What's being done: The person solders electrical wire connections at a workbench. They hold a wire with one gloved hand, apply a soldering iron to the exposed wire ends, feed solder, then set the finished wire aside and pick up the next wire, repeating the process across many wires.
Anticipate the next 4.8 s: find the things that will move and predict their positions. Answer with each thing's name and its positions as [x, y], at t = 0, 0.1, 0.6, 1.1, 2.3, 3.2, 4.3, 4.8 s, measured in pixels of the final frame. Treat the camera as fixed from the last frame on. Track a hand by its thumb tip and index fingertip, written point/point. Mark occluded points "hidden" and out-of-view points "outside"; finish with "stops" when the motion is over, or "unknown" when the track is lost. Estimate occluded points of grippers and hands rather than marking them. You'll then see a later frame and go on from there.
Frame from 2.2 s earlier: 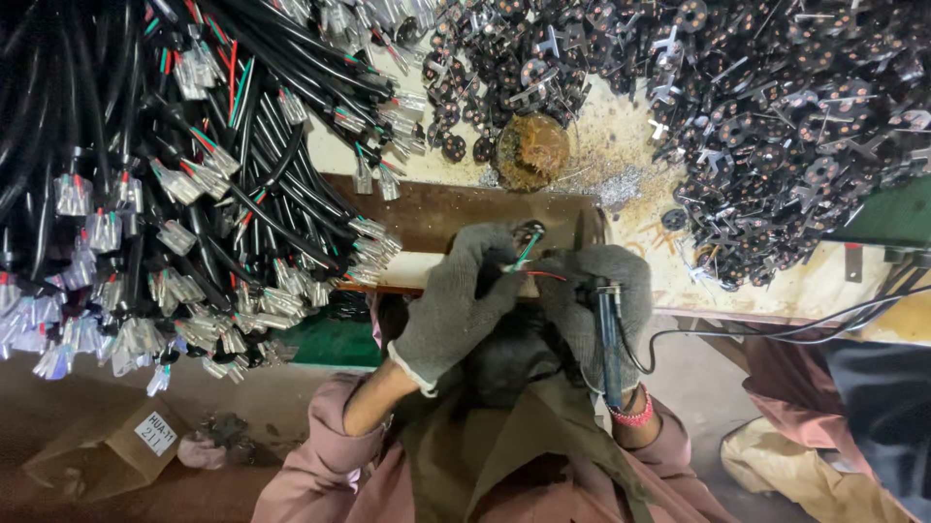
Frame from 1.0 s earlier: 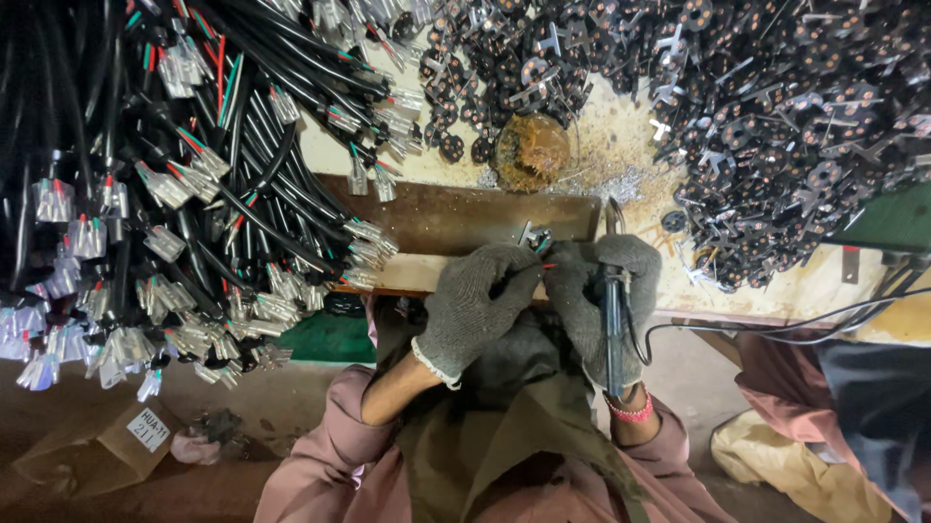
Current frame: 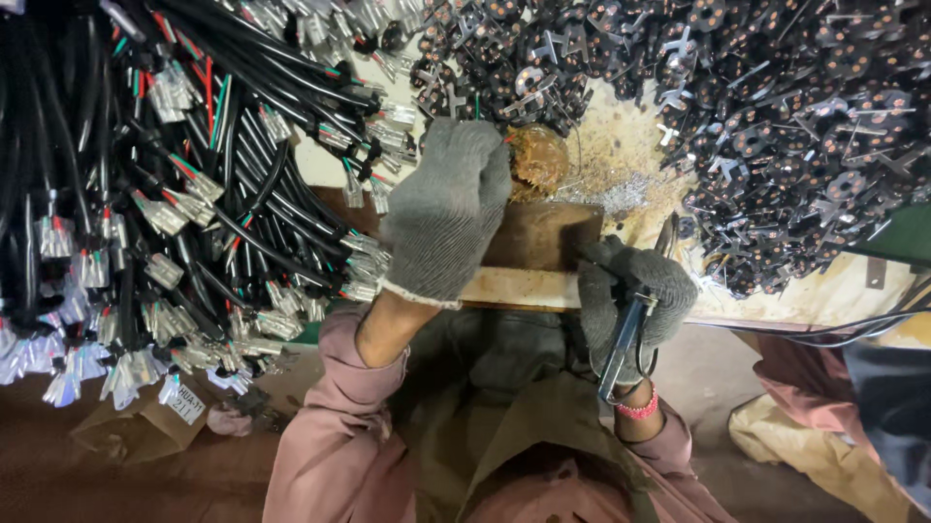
blue-handled soldering iron: [640, 308] [639, 310] [591, 311] [590, 313] [585, 342] [592, 335] [593, 333] [695, 361]
black cable with round contact disc attached: [487, 138] [483, 149] [521, 276] [534, 286] [527, 259] [532, 259] [533, 260] [498, 261]
left hand: [495, 153]/[492, 144] [491, 169]/[486, 158] [516, 297]/[517, 280] [535, 300]/[534, 278] [532, 280]/[524, 259] [532, 273]/[525, 259] [539, 287]/[524, 267] [503, 267]/[500, 256]
right hand: [592, 270]/[636, 268] [593, 270]/[638, 268] [549, 276]/[560, 250] [539, 284]/[566, 254] [552, 323]/[567, 302] [559, 312]/[571, 302] [554, 321]/[571, 301] [661, 311]/[673, 303]

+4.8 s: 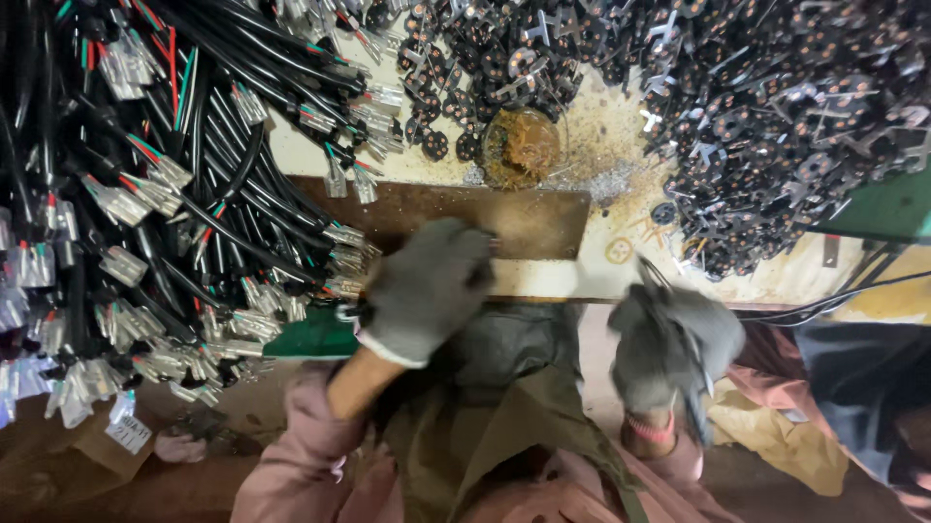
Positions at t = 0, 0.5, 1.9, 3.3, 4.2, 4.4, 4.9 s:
blue-handled soldering iron: [676, 341] [636, 262] [569, 282] [594, 310] [608, 301] [605, 303] [591, 325]
black cable with round contact disc attached: [486, 250] [479, 241] [518, 239] hidden hidden hidden hidden
black cable with red and green leads: hidden hidden hidden [510, 209] [515, 275] [509, 273] [502, 284]
left hand: [491, 257]/[488, 244] [471, 241]/[467, 249] [490, 283]/[493, 254] [554, 318]/[546, 271] [499, 289]/[502, 274] [498, 286]/[493, 268] [481, 299]/[484, 274]
right hand: [642, 295]/[653, 287] [613, 185]/[630, 181] [540, 256]/[565, 231] [544, 286]/[569, 273] [531, 289]/[548, 269] [536, 275]/[571, 260] [521, 283]/[569, 273]

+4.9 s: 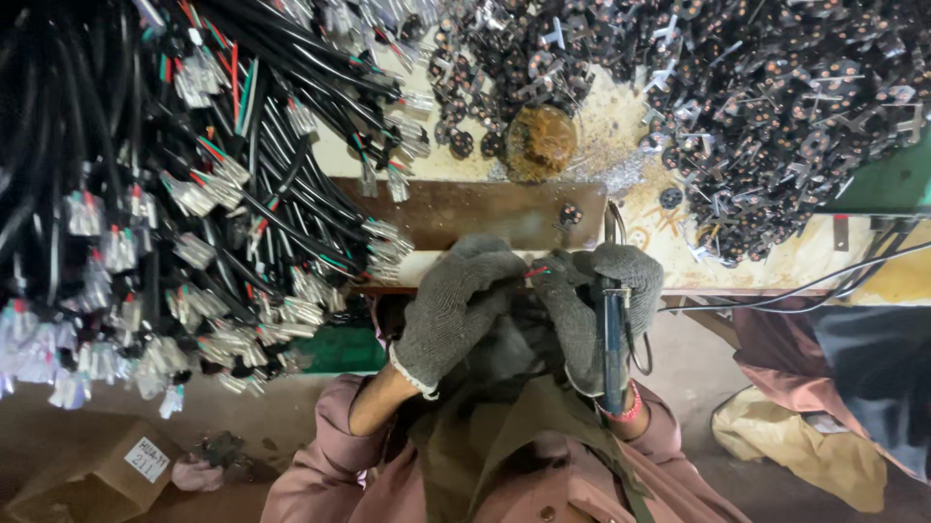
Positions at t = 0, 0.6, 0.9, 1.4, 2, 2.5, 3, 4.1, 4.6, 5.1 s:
blue-handled soldering iron: [614, 308] [580, 325] [617, 317] [620, 292] [610, 278] [622, 287] [597, 292] [595, 311] [599, 310] [576, 318]
black cable with red and green leads: [527, 273] [511, 268] [540, 290] [541, 278] [504, 198] [510, 192] [517, 239] [523, 237] stops
small black contact disc: [570, 214] [570, 214] [570, 214] [570, 214] [571, 213] [567, 220] [533, 221] stops
left hand: [508, 289]/[510, 264] [511, 279]/[509, 270] [532, 312]/[533, 298] [529, 296]/[526, 285] [503, 211]/[488, 203] [516, 200]/[497, 193] [517, 249]/[512, 236] [524, 257]/[518, 247] [525, 246]/[519, 243] [529, 265]/[523, 240]
right hand: [545, 272]/[590, 260] [523, 299]/[528, 289] [551, 303]/[571, 289] [552, 290]/[565, 268] [560, 239]/[591, 214] [576, 242]/[590, 220] [548, 280]/[567, 254] [559, 309]/[576, 279] [558, 302]/[574, 277] [557, 309]/[558, 281]

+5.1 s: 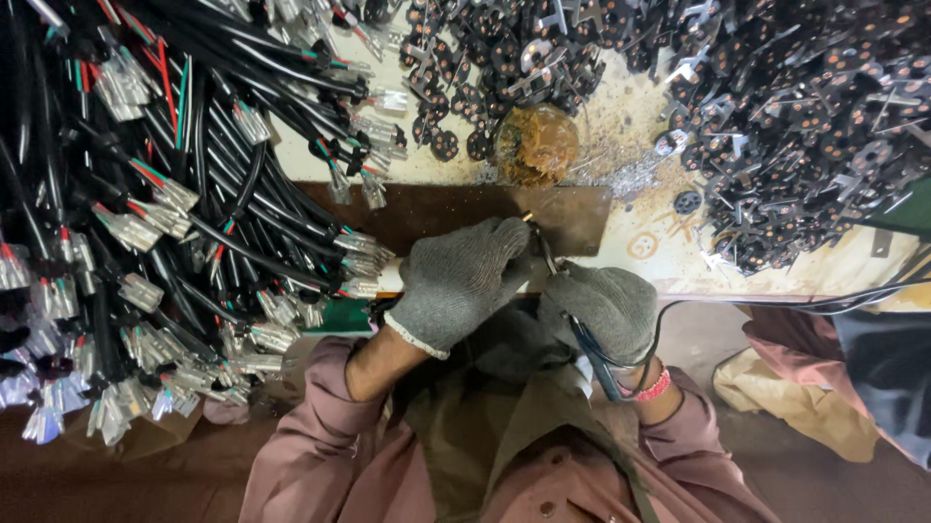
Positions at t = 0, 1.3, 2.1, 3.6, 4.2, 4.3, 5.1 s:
blue-handled soldering iron: [575, 320] [695, 337] [634, 288] [634, 305] [640, 288] [642, 292] [598, 298]
black cable with red and green leads: [521, 235] [512, 237] [541, 236] [533, 260] [499, 110] [491, 134] [537, 237]
small black contact disc: [531, 227] [522, 236] [550, 232] [531, 237] [487, 75] [476, 93] [546, 234]
left hand: [525, 267]/[519, 240] [512, 251]/[508, 247] [543, 249]/[531, 233] [530, 271]/[530, 268] [503, 119]/[502, 117] [498, 157]/[490, 153] [533, 249]/[532, 231]
right hand: [556, 307]/[557, 282] [676, 296]/[682, 284] [584, 242]/[636, 227] [558, 264]/[581, 268] [585, 242]/[628, 237] [588, 244]/[630, 241] [550, 254]/[549, 227]

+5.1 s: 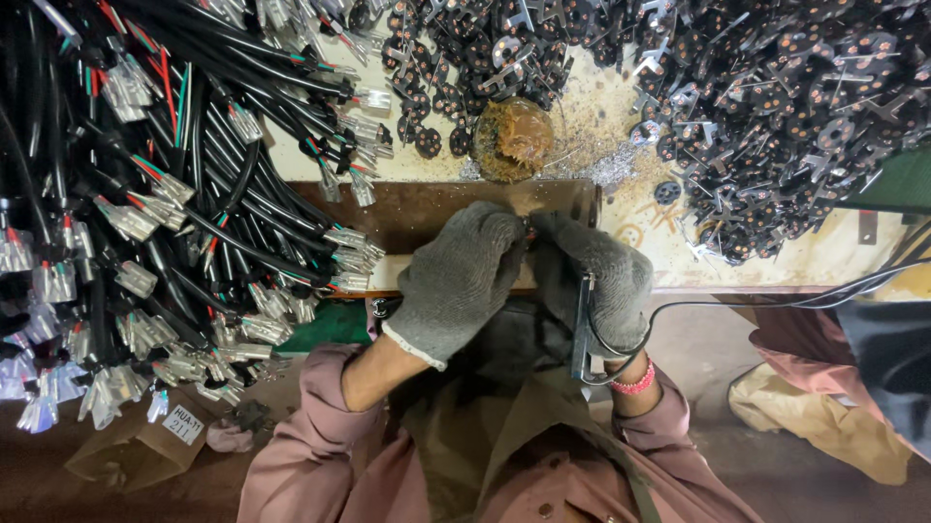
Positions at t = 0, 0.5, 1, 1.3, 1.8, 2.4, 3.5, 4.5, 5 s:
blue-handled soldering iron: [586, 291] [591, 283] [614, 315] [588, 313] [592, 310] [589, 315] [587, 311] [613, 273] [599, 265]
black cable with red and green leads: [524, 232] [527, 230] [524, 229] [524, 229] [525, 231] [524, 228] [524, 228] [490, 226] [490, 225]
small black contact disc: [529, 227] [532, 228] [529, 225] [529, 225] [529, 224] [529, 224] hidden [496, 220] [496, 221]
left hand: [520, 244]/[518, 226] [517, 241]/[515, 223] [521, 238]/[517, 222] [518, 246]/[517, 224] [520, 250]/[518, 231] [520, 244]/[518, 229] [518, 257]/[517, 233] [486, 230]/[479, 227] [490, 237]/[483, 226]
right hand: [537, 249]/[534, 222] [535, 248]/[539, 215] [557, 285]/[569, 253] [550, 305]/[567, 281] [550, 303]/[564, 281] [546, 309]/[562, 281] [552, 299]/[567, 279] [577, 216]/[584, 197] [556, 220]/[579, 199]

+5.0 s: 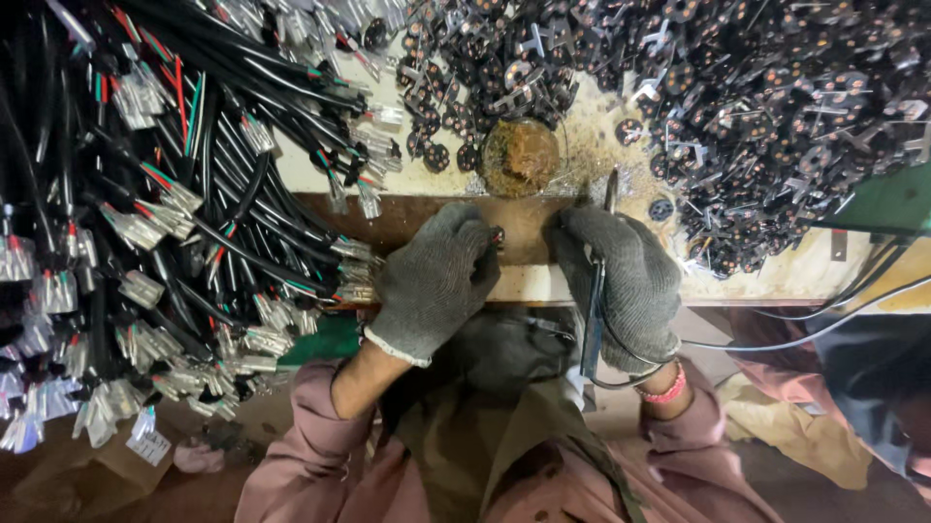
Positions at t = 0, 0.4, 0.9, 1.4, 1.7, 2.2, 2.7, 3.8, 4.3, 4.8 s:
blue-handled soldering iron: [598, 279] [662, 292] [650, 280] [643, 273] [636, 250] [724, 250] [601, 308] [596, 324] [624, 303] [609, 300]
black cable with red and green leads: [492, 240] [520, 242] [471, 297] hidden hidden hidden hidden hidden hidden hidden
black cable with red and green leads: hidden hidden hidden hidden hidden [549, 278] [499, 253] [510, 289] [529, 288] [495, 208]
small black contact disc: [498, 235] [526, 238] [512, 264] hidden hidden hidden hidden hidden hidden hidden
left hand: [491, 251]/[485, 241] [516, 260]/[513, 244] [458, 318]/[455, 292] [539, 272]/[541, 219] [283, 130]/[223, 87] [471, 296]/[472, 255] [489, 270]/[486, 265] [504, 306]/[504, 288] [524, 295]/[520, 282] [497, 222]/[480, 218]
right hand: [556, 235]/[580, 216] [639, 241]/[652, 231] [609, 245]/[615, 251] [598, 242]/[592, 242] [592, 179]/[592, 177] [582, 203]/[594, 190] [560, 261]/[581, 239] [526, 309]/[531, 287] [550, 291]/[606, 259] [562, 248]/[590, 237]

